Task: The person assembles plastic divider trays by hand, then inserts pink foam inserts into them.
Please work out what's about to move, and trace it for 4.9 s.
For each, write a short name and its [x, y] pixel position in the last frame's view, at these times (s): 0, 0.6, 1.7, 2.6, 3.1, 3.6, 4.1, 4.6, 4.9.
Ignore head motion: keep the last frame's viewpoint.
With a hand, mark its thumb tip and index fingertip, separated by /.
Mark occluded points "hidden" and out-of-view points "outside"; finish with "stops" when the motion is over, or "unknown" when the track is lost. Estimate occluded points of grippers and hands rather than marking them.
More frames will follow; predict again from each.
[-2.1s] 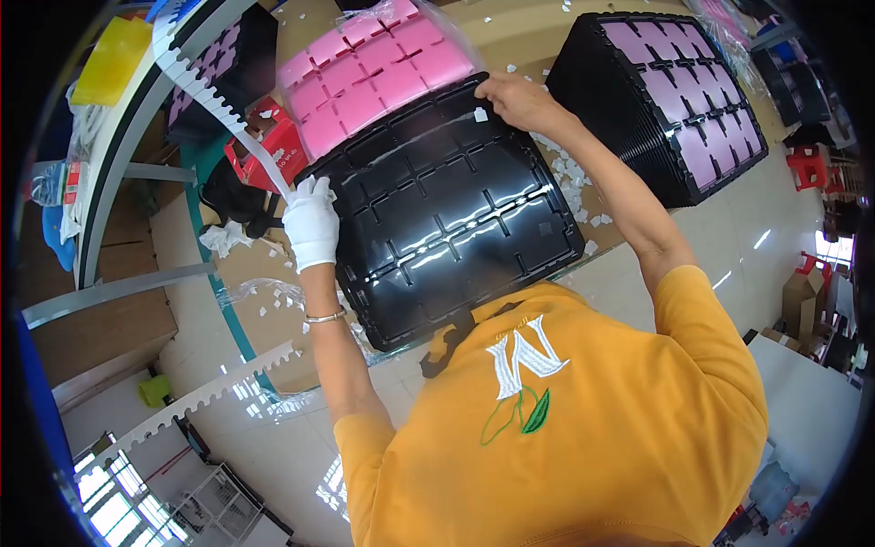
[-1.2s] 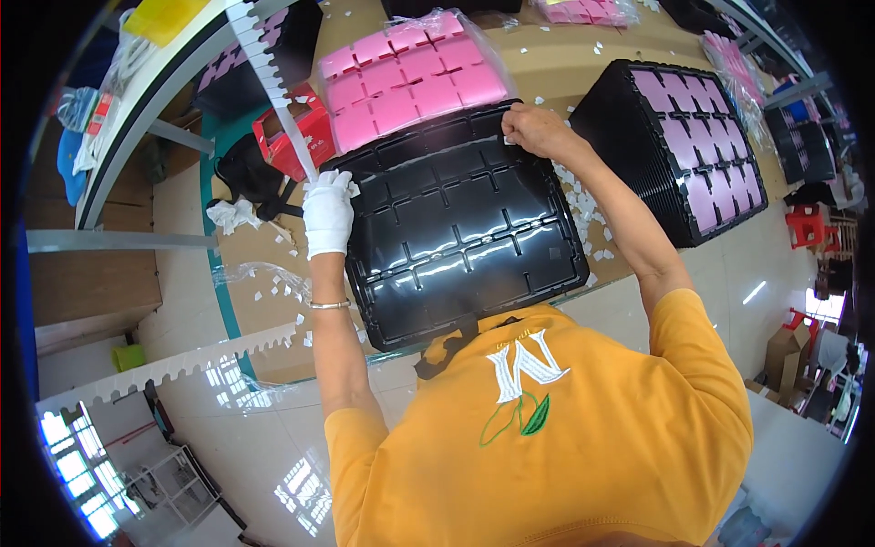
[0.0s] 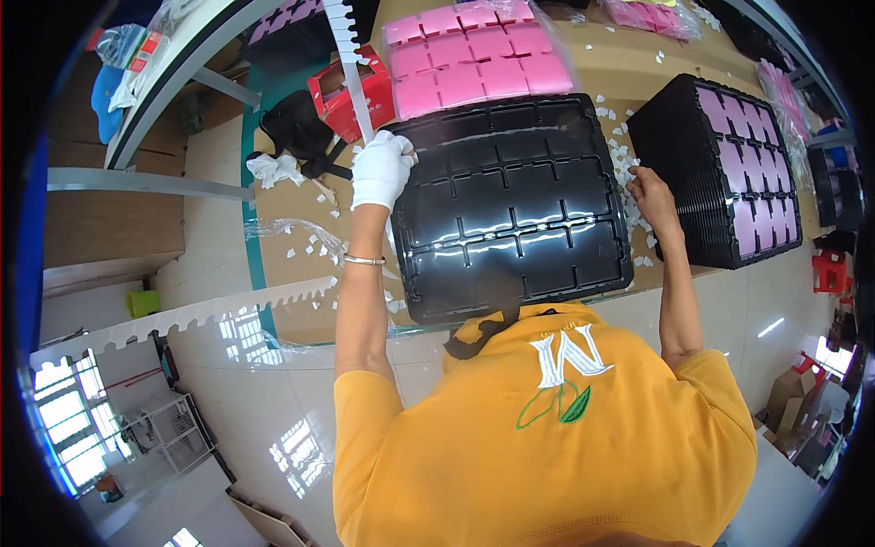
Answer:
pink foam insert sheet: [472, 57] [472, 57] [476, 56] [481, 53] [475, 55] [479, 53] [477, 46] [478, 43] [484, 86]
left hand: [411, 158]/[407, 152] [405, 150]/[404, 149] [411, 102]/[402, 96] [427, 99]/[413, 85] [410, 99]/[391, 86] [423, 93]/[413, 79] [479, 98]/[433, 62] [396, 89]/[393, 75] [390, 150]/[396, 138]
right hand: [633, 187]/[632, 174] [629, 192]/[628, 184] [554, 81]/[561, 79] [544, 36]/[554, 48] [538, 45]/[546, 56] [556, 55]/[573, 61] [532, 5]/[529, 12] [562, 9]/[557, 16] [591, 91]/[586, 80]

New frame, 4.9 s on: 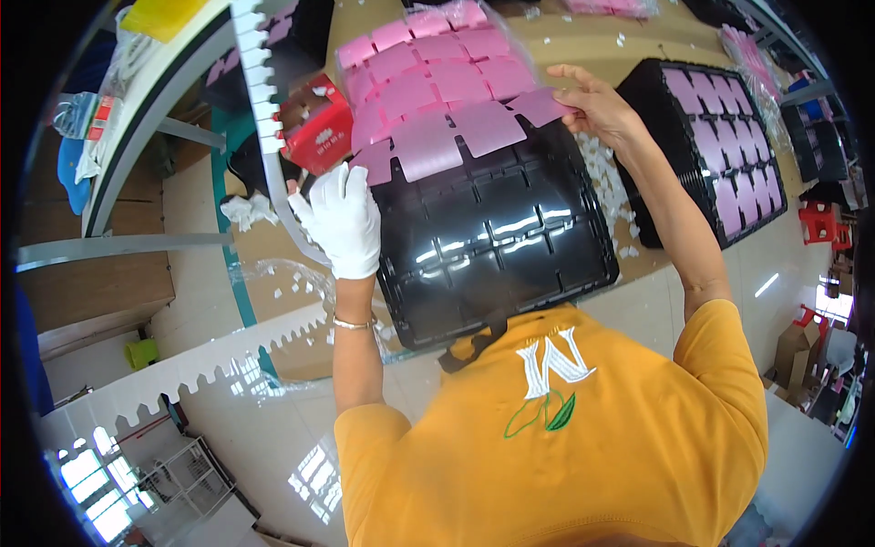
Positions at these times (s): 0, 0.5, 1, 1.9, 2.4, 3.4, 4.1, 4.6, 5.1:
pink foam insert sheet: [444, 103] [470, 190] [476, 210] [480, 215] stops
left hand: [358, 184]/[361, 172] [397, 299]/[409, 286] [403, 316]/[416, 304] [449, 358]/[416, 342] [446, 335]/[420, 307] [431, 270]/[395, 241] [394, 198]/[376, 177] [402, 197]/[382, 180] [350, 245]/[343, 234]
right hand: [554, 92]/[548, 81] [588, 221]/[572, 200] [592, 252]/[586, 226] [614, 272]/[618, 248] [588, 285]/[595, 253] [568, 210]/[573, 168] [522, 160]/[539, 125] [523, 153]/[542, 124] [589, 163]/[592, 155]

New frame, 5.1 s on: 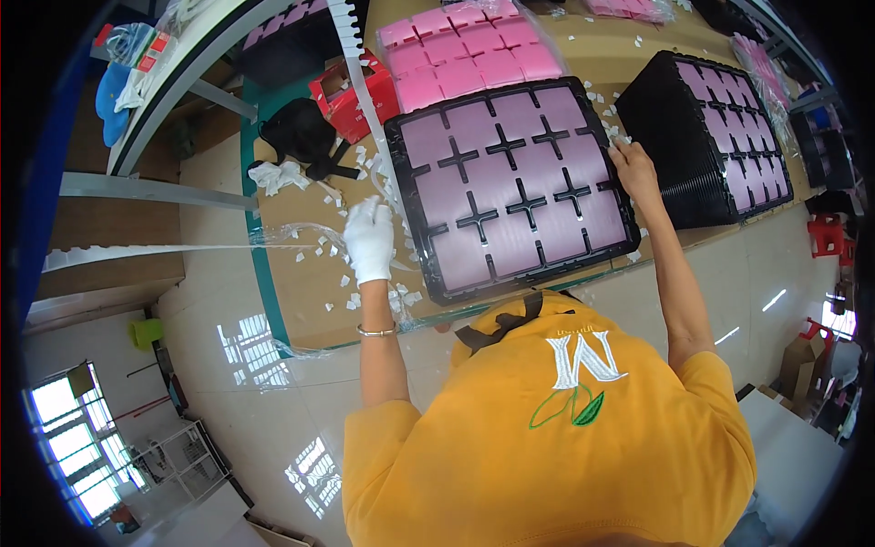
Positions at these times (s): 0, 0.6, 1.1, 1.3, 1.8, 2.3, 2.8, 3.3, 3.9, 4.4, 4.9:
black plastic divider tray: [513, 185] [555, 169] [728, 138] [720, 138] [735, 130] stops
pink foam insert sheet: [513, 182] [553, 167] [729, 136] [721, 137] [736, 130] stops
white strip of adhesive tabs: [353, 57] [353, 57] [353, 57] [353, 57] [353, 57] [353, 57] [356, 22] [345, 18] [374, 82] [395, 81] [358, 89]
small white adhesive tab: hidden hidden hidden hidden hidden hidden hidden hidden hidden [415, 164] [430, 143]
left hand: [382, 206]/[375, 196] [408, 215]/[407, 205] [676, 130]/[651, 111] [676, 135]/[646, 114] [729, 216]/[727, 182] [721, 233]/[718, 200] [402, 103]/[373, 90] [349, 105]/[354, 103] [411, 182]/[418, 183] [421, 182]/[424, 173] [380, 183]/[375, 166]
right hand: [610, 144]/[613, 139] [662, 134]/[657, 134] [761, 126]/[759, 131] [758, 128]/[756, 128] [782, 160]/[788, 144] [769, 190]/[769, 179] [749, 136]/[750, 124] outside [439, 37]/[441, 31] [416, 163]/[423, 165] [427, 140]/[433, 131]

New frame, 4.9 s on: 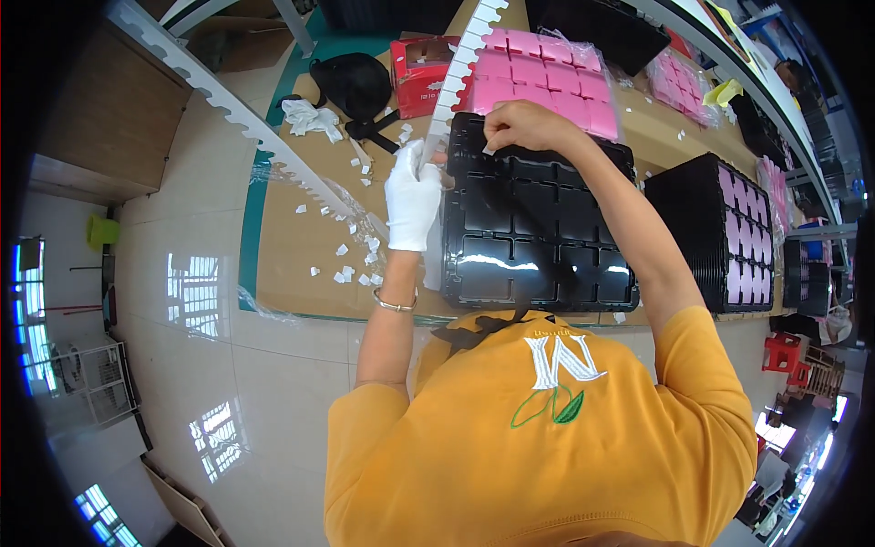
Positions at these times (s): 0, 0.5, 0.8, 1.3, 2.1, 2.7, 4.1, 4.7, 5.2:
white strip of adhesive tabs: [459, 68] [476, 62] [486, 59] [451, 96] [487, 51] [472, 38] [485, 78] stops
small white adhesive tab: hidden hidden [463, 143] [481, 277] stops
small white adhesive tab: hidden hidden hidden hidden [465, 122] [625, 175] [614, 175] stops
small white adhesive tab: hidden hidden hidden hidden hidden hidden [620, 242] [614, 275] [614, 277]
left hand: [430, 166]/[430, 147] [449, 156]/[456, 152] [463, 161]/[470, 159] [449, 143]/[452, 135] [457, 151]/[461, 144] [445, 138]/[445, 133] [387, 155]/[369, 136] [470, 307]/[456, 274] [474, 300]/[464, 270]
right hand: [488, 145]/[496, 140] [488, 137]/[486, 129] [467, 146]/[467, 150] [486, 276]/[491, 265] [471, 121]/[479, 136] [624, 170]/[628, 168] [620, 233]/[622, 234] [619, 297]/[614, 278] [619, 296]/[613, 270]

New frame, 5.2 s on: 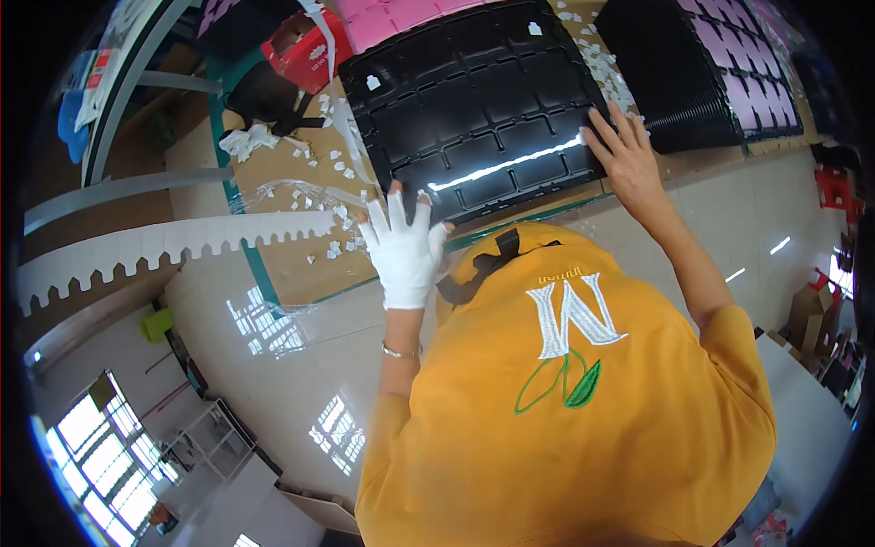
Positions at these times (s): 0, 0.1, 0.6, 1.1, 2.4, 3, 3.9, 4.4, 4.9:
left hand: [443, 222]/[422, 197] [438, 225]/[420, 205] [418, 205]/[413, 197] [416, 209]/[415, 197] [339, 158]/[334, 142] [369, 93]/[362, 88] [363, 90]/[363, 86] [365, 97]/[359, 84] [368, 91]/[353, 82]
right hand: [611, 156]/[590, 131] [615, 161]/[593, 137] [614, 147]/[587, 130] [616, 143]/[585, 126] [603, 132]/[582, 117] [605, 141]/[588, 124] [599, 141]/[583, 124] unknown

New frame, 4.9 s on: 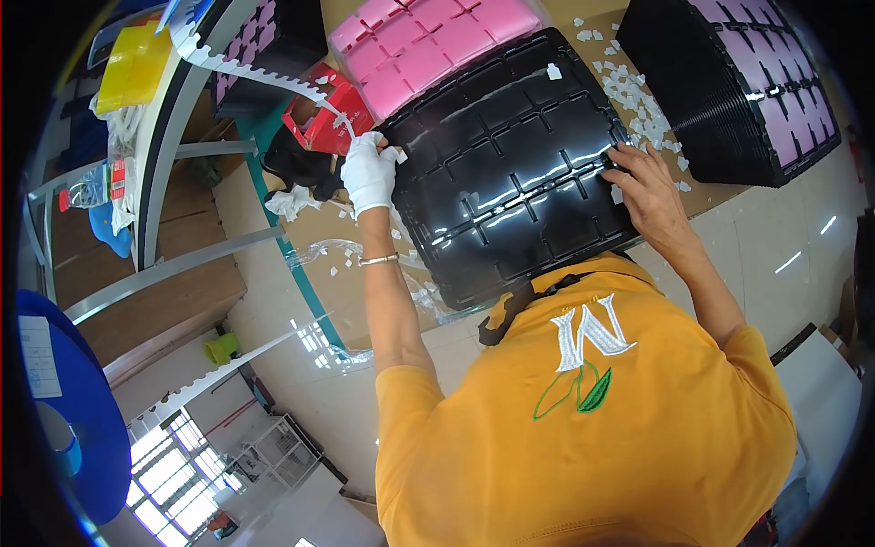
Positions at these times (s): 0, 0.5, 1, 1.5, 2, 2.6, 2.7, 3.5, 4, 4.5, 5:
left hand: [398, 151]/[382, 143] [399, 154]/[390, 150] [396, 155]/[391, 151] [392, 150]/[390, 146] [340, 212]/[334, 210] [544, 73]/[536, 65] [548, 75]/[540, 68] [548, 69]/[542, 64] [552, 68]/[546, 61] stops

